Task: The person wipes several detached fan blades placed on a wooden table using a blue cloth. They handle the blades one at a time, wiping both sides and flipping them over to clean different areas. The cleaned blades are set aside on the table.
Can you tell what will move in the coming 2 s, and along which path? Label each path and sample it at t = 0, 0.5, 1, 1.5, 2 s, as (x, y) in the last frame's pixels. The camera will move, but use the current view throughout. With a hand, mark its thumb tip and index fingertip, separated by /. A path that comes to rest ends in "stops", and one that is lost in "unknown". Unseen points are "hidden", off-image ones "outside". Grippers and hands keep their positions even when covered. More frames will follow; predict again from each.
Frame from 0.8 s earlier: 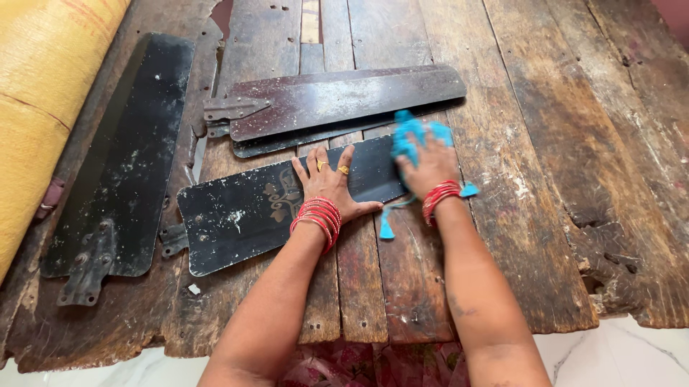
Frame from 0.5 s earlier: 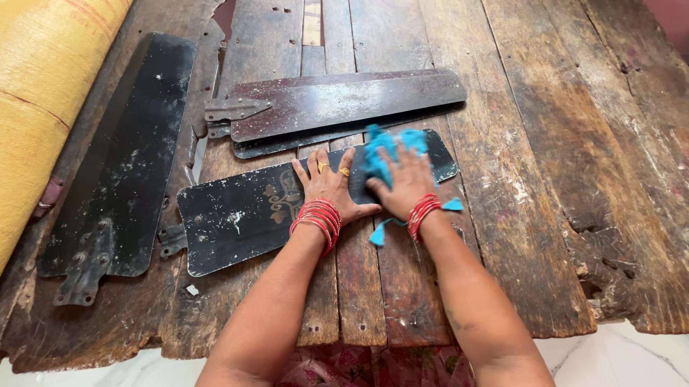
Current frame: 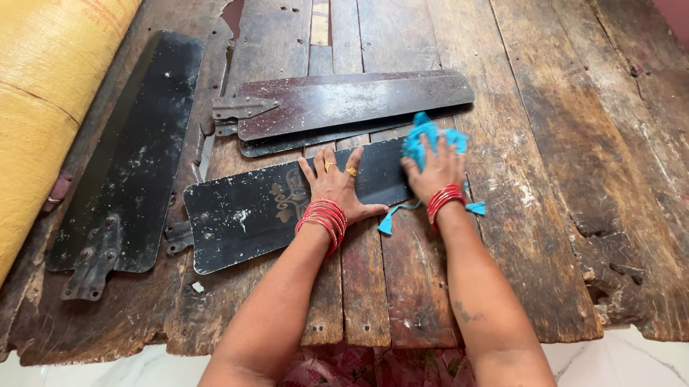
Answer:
black fan blade with gold pattern: (319, 197) (318, 201) (327, 195) (349, 182) (377, 175)
blue cloth with tassels: (431, 142) (431, 139) (375, 154) (424, 149) (437, 146)
left hand: (386, 213)/(358, 146) (383, 212)/(364, 136) (379, 205)/(385, 147) (346, 153)/(325, 143) (292, 143)/(286, 150)
right hand: (403, 158)/(423, 131) (405, 151)/(425, 126) (376, 179)/(370, 144) (419, 150)/(429, 136) (433, 145)/(444, 135)

